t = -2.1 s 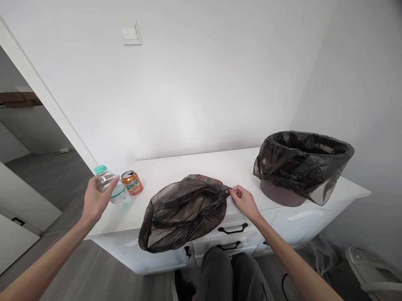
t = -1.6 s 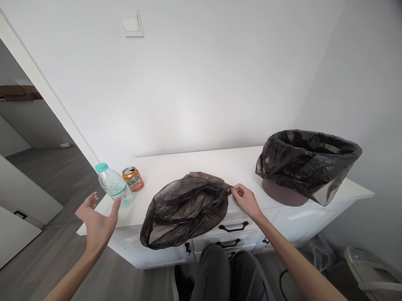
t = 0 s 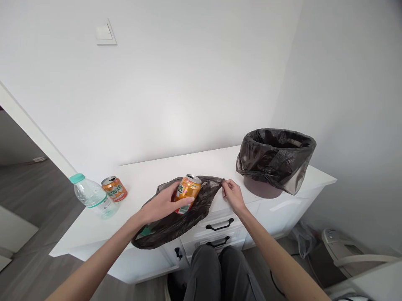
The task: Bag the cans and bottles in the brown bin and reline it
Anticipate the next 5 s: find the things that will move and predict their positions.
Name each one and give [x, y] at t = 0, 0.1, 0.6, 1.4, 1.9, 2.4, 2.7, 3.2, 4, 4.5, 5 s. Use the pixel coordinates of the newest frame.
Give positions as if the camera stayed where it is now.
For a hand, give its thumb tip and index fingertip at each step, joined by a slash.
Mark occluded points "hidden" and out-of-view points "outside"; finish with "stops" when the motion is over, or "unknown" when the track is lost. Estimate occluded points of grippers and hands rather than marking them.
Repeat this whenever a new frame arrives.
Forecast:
clear plastic bottle with teal cap: hidden hidden hidden hidden hidden [143, 209] [146, 208] [162, 211] [115, 194] [120, 185] [117, 184]
orange soda can: [188, 193] [167, 198] [135, 208] [84, 224] stops
loose black trash bag: [179, 214] [186, 211] [177, 213] [178, 212] [177, 206] [173, 207] [174, 208] [174, 223] [170, 221] [173, 220] [175, 224]
left hand: [191, 197]/[192, 185] [164, 199]/[171, 189] unknown
right hand: [222, 179]/[225, 187] [222, 180]/[225, 188] [217, 183]/[222, 191] [219, 182]/[223, 190] [221, 181]/[224, 188] [218, 184]/[222, 191] [217, 184]/[221, 191] [215, 186]/[220, 193] [215, 188]/[219, 195] [215, 186]/[220, 193] [211, 229]/[218, 234]

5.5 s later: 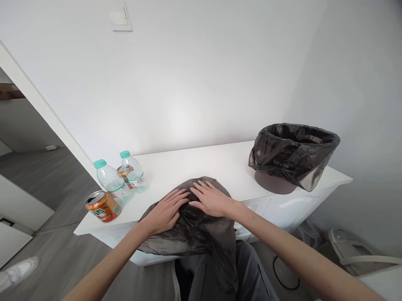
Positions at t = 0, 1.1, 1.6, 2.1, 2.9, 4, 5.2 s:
loose black trash bag: [192, 222] [209, 203] [211, 197] [207, 199] [204, 191] [203, 188] [202, 198]
left hand: [177, 210]/[191, 200] [185, 190]/[185, 182] [202, 179]/[195, 185] [181, 184]/[182, 173] [169, 192]/[169, 178] [174, 178]/[175, 175] [163, 216]/[173, 218]
right hand: [189, 205]/[189, 191] [227, 195]/[226, 184] [224, 188]/[226, 179] [229, 210]/[223, 184] [239, 184]/[240, 174] [237, 184]/[234, 180] [256, 206]/[239, 199]

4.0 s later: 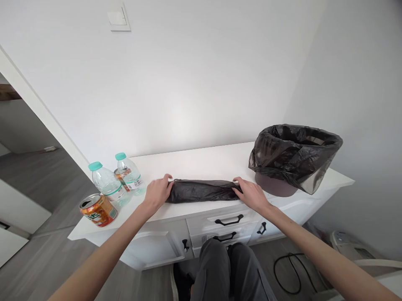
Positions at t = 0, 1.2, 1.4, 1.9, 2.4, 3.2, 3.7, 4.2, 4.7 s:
loose black trash bag: [202, 191] [202, 201] [196, 204] [183, 209] [180, 207] [180, 197] [180, 195] [186, 184] [226, 162]
left hand: [172, 181]/[173, 177] [160, 221]/[171, 223] [174, 224]/[182, 204] [196, 240]/[201, 224] [173, 225]/[184, 212] [180, 207]/[184, 193] [171, 206]/[174, 190] [158, 195]/[159, 188] [161, 195]/[162, 191]
right hand: [237, 187]/[234, 182] [256, 210]/[239, 202] [252, 218]/[233, 213] [176, 190]/[175, 180] [176, 190]/[174, 172] [183, 203]/[177, 190] [181, 205]/[182, 191] [176, 201]/[181, 190] [219, 171]/[221, 166]

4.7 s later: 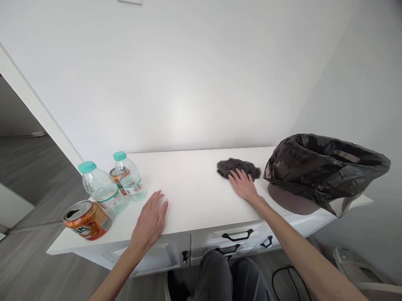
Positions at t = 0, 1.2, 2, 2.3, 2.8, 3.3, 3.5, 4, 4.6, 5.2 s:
clear plastic bottle with teal cap: [128, 176] [128, 176] [128, 176] [128, 176] [128, 176] [128, 176] [128, 176] [127, 158] [190, 150] [186, 158]
loose black trash bag: [238, 169] [262, 167] stops
brown bin with black liner: [319, 173] [317, 174] [202, 178] stops
left hand: [166, 205]/[166, 198] [170, 206]/[168, 201] [164, 210]/[164, 206] [165, 210]/[165, 206] [166, 211]/[166, 210] [132, 163]/[129, 152] [128, 162]/[122, 148] [125, 150]/[124, 132] [205, 132]/[199, 125] [94, 162]/[92, 156]
right hand: [230, 178]/[231, 172] [317, 170]/[320, 151] [213, 178]/[212, 174] [242, 186]/[245, 163] [247, 195]/[243, 194] stops

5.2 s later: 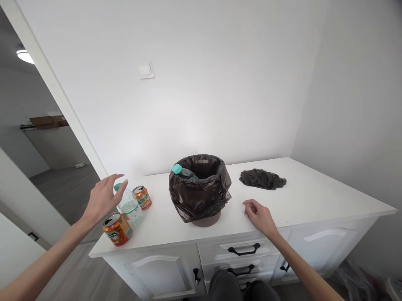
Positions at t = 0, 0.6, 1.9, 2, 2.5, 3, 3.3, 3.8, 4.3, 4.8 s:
clear plastic bottle with teal cap: [129, 206] [117, 181] hidden hidden hidden hidden hidden hidden hidden hidden
orange soda can: [143, 197] [143, 197] [143, 197] [143, 197] [143, 197] [143, 197] [143, 197] [145, 200] [137, 166] [202, 174]
orange soda can: [117, 229] [117, 229] [122, 230] [122, 229] [122, 229] [154, 160] [191, 165] [201, 175] [201, 175] hidden
left hand: [128, 182]/[127, 178] [113, 175]/[105, 165] [129, 219]/[125, 212] [129, 219]/[126, 214] [127, 221]/[123, 212] [157, 161]/[141, 141] [199, 160]/[192, 146] [155, 182]/[149, 177] [135, 165]/[122, 157] [196, 162]/[193, 148]

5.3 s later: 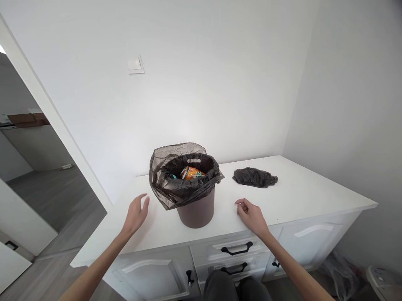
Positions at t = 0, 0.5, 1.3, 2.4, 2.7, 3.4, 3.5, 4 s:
brown bin with black liner: [192, 188] [192, 188] [192, 188] [192, 188] [192, 188] [190, 193] [189, 193] [187, 207]
left hand: [149, 197]/[148, 194] [154, 213]/[152, 205] [153, 216]/[152, 206] [154, 216]/[153, 206] [155, 216]/[154, 206] [167, 171]/[165, 171] [168, 174]/[165, 172] [166, 192]/[165, 184]
right hand: [239, 206]/[236, 205] [239, 207]/[236, 205] [238, 208]/[236, 207] [239, 207]/[236, 206] [239, 208]/[236, 207] [213, 165]/[217, 169] [211, 168]/[218, 168] [212, 175]/[217, 175]

